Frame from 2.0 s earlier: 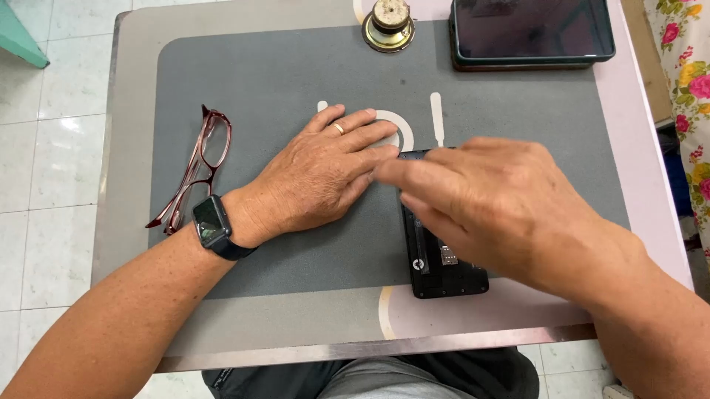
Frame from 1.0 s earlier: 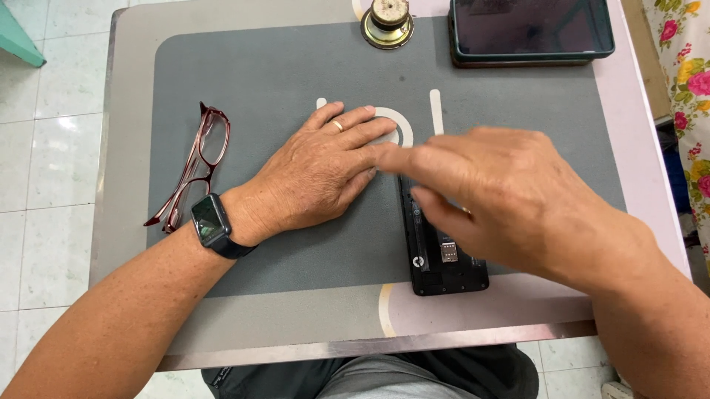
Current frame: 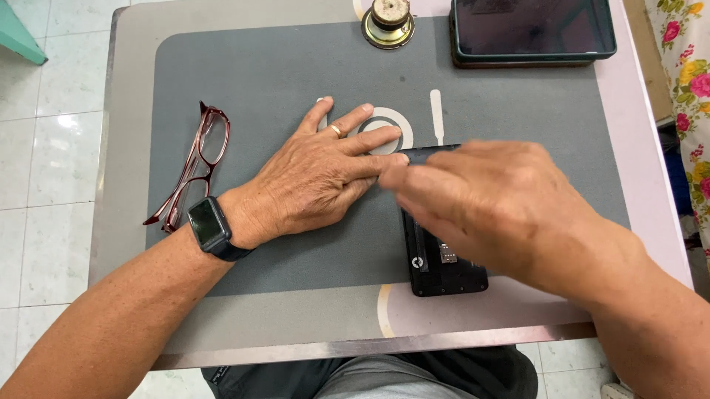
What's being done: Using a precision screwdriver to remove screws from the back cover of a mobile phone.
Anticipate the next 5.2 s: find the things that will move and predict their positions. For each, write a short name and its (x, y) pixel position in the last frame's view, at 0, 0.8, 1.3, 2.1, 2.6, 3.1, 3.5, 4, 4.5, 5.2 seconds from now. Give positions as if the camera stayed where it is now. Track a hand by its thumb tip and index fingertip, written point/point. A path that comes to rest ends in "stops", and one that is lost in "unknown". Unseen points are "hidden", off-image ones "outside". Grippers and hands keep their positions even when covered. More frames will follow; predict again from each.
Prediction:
right hand: (404, 186)/(397, 186) (421, 172)/(415, 154) (438, 171)/(395, 159) (411, 176)/(387, 158) (435, 172)/(383, 163) (410, 183)/(395, 184) (423, 183)/(389, 165) (413, 182)/(391, 169) (422, 166)/(400, 161) (433, 190)/(384, 195)

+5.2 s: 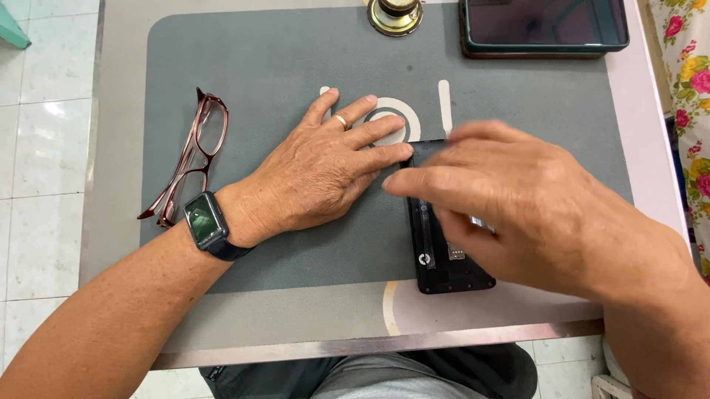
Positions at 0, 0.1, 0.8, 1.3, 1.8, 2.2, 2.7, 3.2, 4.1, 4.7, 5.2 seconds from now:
gold precision screwdriver: hidden hidden hidden (453, 184) (429, 192) hidden hidden hidden hidden hidden hidden
right hand: (445, 187)/(395, 191) (445, 190)/(402, 178) (440, 167)/(415, 162) (430, 205)/(443, 171) (453, 163)/(447, 187) (461, 180)/(421, 188) (441, 172)/(422, 183) (452, 167)/(417, 174) (463, 179)/(412, 181) (428, 164)/(434, 179) (461, 177)/(409, 175)

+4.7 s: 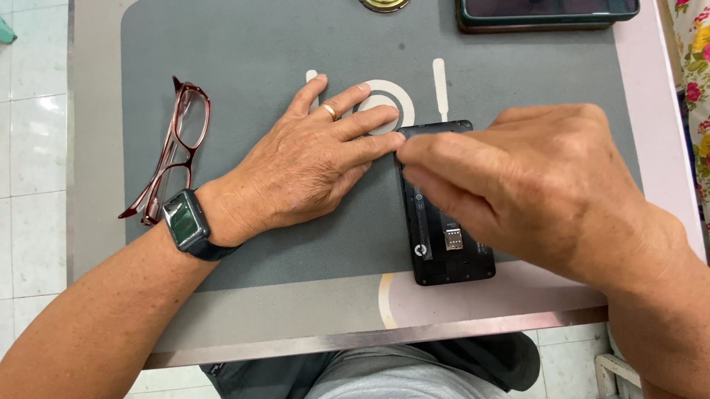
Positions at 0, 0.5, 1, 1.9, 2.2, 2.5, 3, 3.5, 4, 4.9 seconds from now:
right hand: (418, 150)/(425, 167) (454, 163)/(398, 163) (435, 178)/(393, 184) (405, 190)/(381, 173) (449, 184)/(382, 173) (448, 182)/(428, 156) (438, 164)/(387, 156) (443, 186)/(386, 191) (431, 182)/(388, 191) (427, 163)/(401, 173)

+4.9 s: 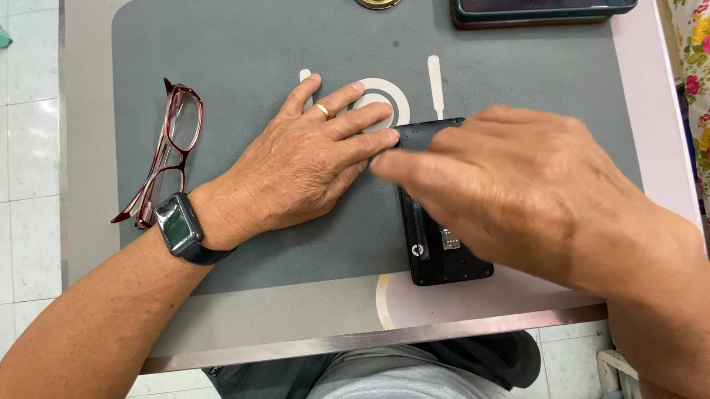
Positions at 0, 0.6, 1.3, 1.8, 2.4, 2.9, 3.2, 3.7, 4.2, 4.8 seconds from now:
gold precision screwdriver: hidden hidden hidden hidden (444, 169) hidden hidden hidden (440, 174) (420, 183)
right hand: (421, 161)/(395, 172) (427, 159)/(383, 151) (442, 185)/(387, 191) (421, 180)/(392, 175) (417, 161)/(408, 146) (417, 156)/(394, 149) (433, 164)/(388, 165) (438, 176)/(391, 181) (415, 160)/(400, 147) (443, 157)/(393, 155)

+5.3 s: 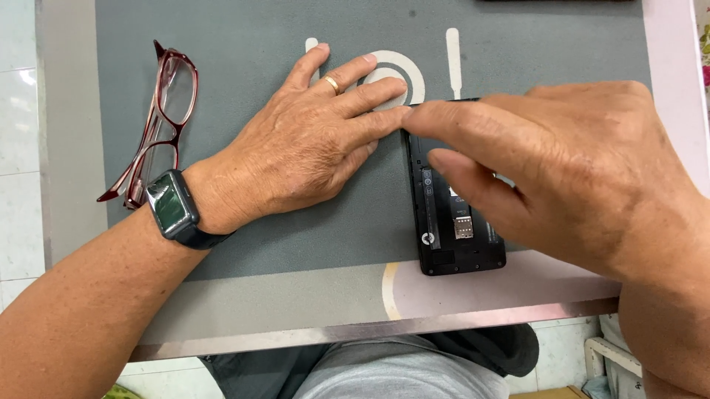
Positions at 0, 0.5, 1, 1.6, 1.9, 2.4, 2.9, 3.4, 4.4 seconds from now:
gold precision screwdriver: (439, 166) (439, 165) (439, 164) hidden hidden hidden hidden (474, 155) hidden
left hand: (369, 139)/(408, 112) (369, 139)/(407, 115) (376, 138)/(395, 123) (371, 141)/(407, 113) stops
right hand: (447, 136)/(418, 123) (460, 127)/(418, 133) (478, 144)/(412, 126) (451, 157)/(395, 150) (440, 155)/(394, 147) (450, 150)/(415, 148) (466, 168)/(406, 170) (444, 143)/(441, 94) (440, 137)/(419, 135)

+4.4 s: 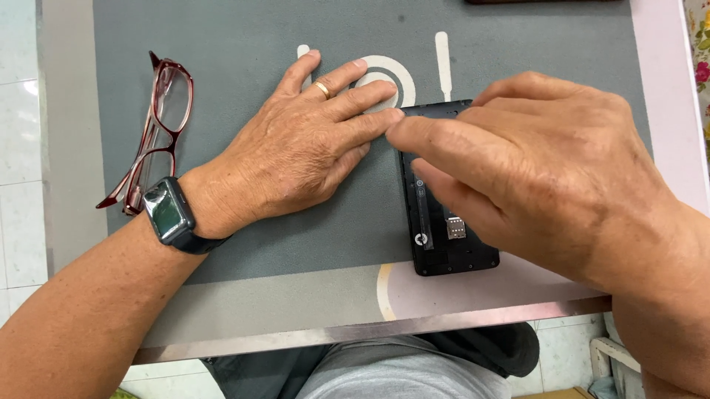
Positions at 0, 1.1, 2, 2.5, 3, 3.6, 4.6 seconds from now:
right hand: (426, 138)/(406, 137) (424, 151)/(405, 140) (441, 175)/(381, 192) (427, 149)/(411, 151) (427, 148)/(412, 137) (429, 154)/(405, 155) (447, 146)/(397, 143)

